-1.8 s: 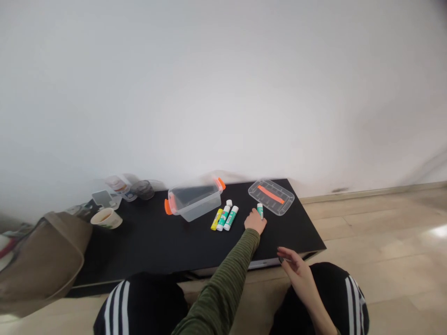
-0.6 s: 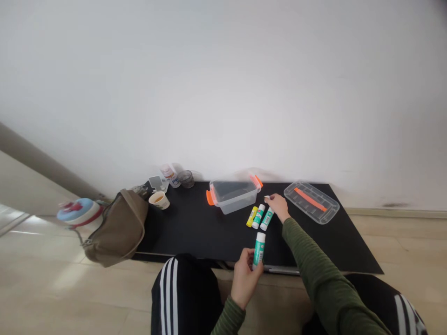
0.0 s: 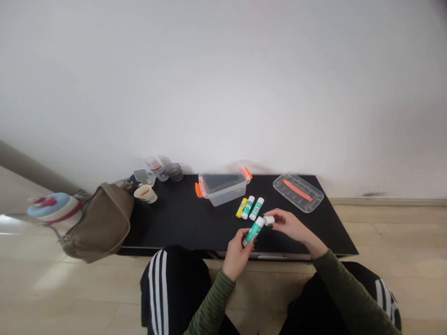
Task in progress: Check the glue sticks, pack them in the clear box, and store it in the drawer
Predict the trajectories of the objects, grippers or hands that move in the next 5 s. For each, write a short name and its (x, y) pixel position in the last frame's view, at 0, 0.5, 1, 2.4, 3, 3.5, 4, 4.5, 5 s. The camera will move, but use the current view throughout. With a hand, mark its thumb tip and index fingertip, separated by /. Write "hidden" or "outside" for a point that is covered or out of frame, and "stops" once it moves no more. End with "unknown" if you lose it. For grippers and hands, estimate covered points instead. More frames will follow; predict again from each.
green and white glue stick: (253, 232) (257, 235) (260, 244) (253, 231) (263, 222) (275, 223) (267, 186) (232, 215) (232, 218)
white glue stick cap: (270, 220) (273, 228) (276, 241) (259, 219) (271, 213) (282, 213) (271, 173) (224, 208) (224, 211)
clear box with orange latches: (223, 188) (223, 188) (223, 188) (224, 187) (231, 194) (239, 199) stops
left hand: (251, 243)/(252, 233) (251, 245)/(255, 231) (252, 252)/(259, 237) (209, 190)/(202, 186) (227, 206)/(217, 206) (235, 215)/(232, 217) stops
right hand: (270, 226)/(265, 217) (274, 234)/(269, 226) (275, 247)/(270, 236) (254, 223)/(254, 221) (265, 215)/(266, 213) (277, 215)/(277, 213) (267, 180)/(271, 174) (230, 217)/(226, 213) (234, 220)/(230, 218)

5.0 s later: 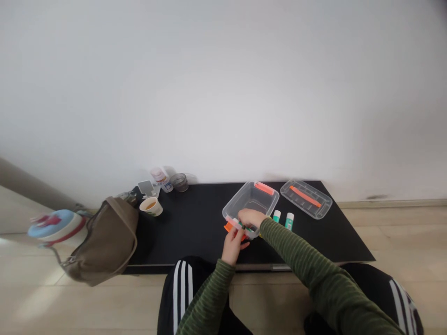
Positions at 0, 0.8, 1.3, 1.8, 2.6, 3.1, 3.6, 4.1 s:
green and white glue stick: (289, 222) (291, 225) (290, 225) (281, 201) (245, 222) stops
right hand: (247, 230)/(242, 228) (290, 224)/(296, 220) (287, 226)/(290, 223) (281, 204)/(283, 195) (253, 226)/(247, 226) (249, 216)/(243, 214) (284, 218)/(281, 214) (275, 226)/(279, 216)

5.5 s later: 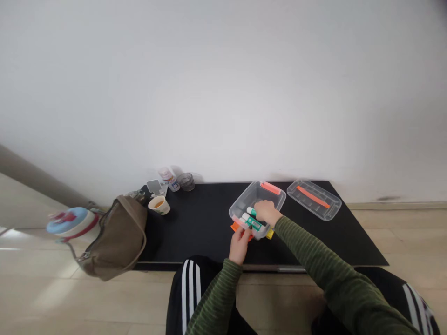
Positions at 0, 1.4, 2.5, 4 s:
yellow glue stick: (270, 234) (270, 234) (283, 230) (284, 235)
clear box with orange latches: (258, 209) (258, 208) (259, 209) (277, 226)
left hand: (253, 227)/(254, 227) (253, 227)/(254, 228) (253, 227)/(253, 229) (252, 235)/(251, 237)
right hand: (258, 217)/(256, 213) (283, 222)/(281, 218) (278, 232)/(284, 221) (277, 221)/(271, 216)

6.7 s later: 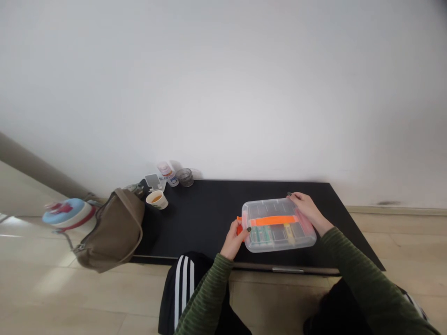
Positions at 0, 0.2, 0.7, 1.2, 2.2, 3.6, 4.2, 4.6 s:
white cabinet drawer: (288, 270) (288, 270) (288, 270) (288, 270) (288, 270) (288, 270) (291, 274) (304, 322)
left hand: (249, 228)/(245, 230) (250, 229)/(245, 230) (250, 228)/(240, 216) (249, 222)/(240, 214) (249, 223)/(241, 213) (251, 222)/(244, 211) stops
right hand: (289, 196)/(287, 199) (290, 195)/(288, 200) (301, 213)/(300, 212) (302, 220)/(303, 210) (302, 221)/(305, 209) (287, 273)/(290, 276) (285, 279)/(292, 279) outside

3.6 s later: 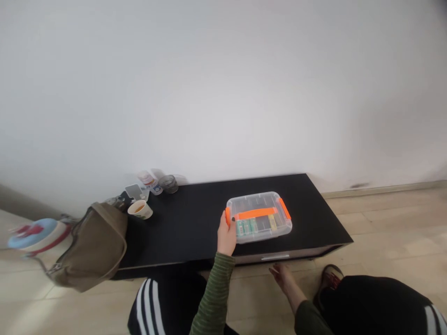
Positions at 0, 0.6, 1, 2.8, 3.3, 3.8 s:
clear box with orange latches: (258, 220) (259, 220) (259, 222) (250, 273) stops
clear lid with orange handle: (258, 214) (259, 215) (259, 216) (250, 267) stops
white cabinet drawer: (275, 257) (277, 261) (288, 299) (296, 320) (294, 321) (292, 300)
left hand: (233, 217)/(226, 209) (235, 217)/(227, 209) (235, 216)/(228, 210) (246, 304)/(242, 283) unknown
right hand: (274, 261)/(277, 263) (272, 267)/(279, 265) (269, 316)/(273, 317) (267, 268)/(266, 259) (284, 318)/(287, 327) (284, 297)/(281, 304)

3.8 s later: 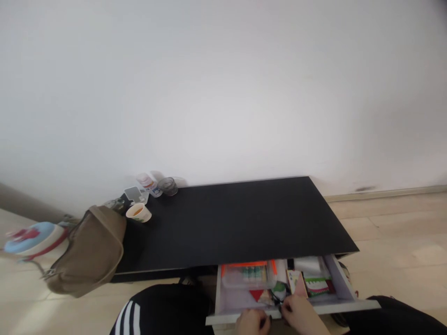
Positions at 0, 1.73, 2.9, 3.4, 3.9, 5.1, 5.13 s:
clear box with orange latches: (249, 275) hidden hidden hidden (250, 288) (276, 237) (273, 236)
clear lid with orange handle: (248, 267) hidden hidden hidden (249, 285) (276, 231) (273, 229)
white cabinet drawer: (293, 312) (278, 280) hidden hidden outside (285, 312) (285, 310)
left hand: (265, 321)/(268, 328) (207, 317)/(208, 235) (254, 279)/(256, 254) (253, 281)/(256, 255) (259, 320)/(254, 284) (256, 320)/(253, 274) (255, 315)/(251, 271)
right hand: (285, 308)/(282, 316) outside/(378, 286) unknown

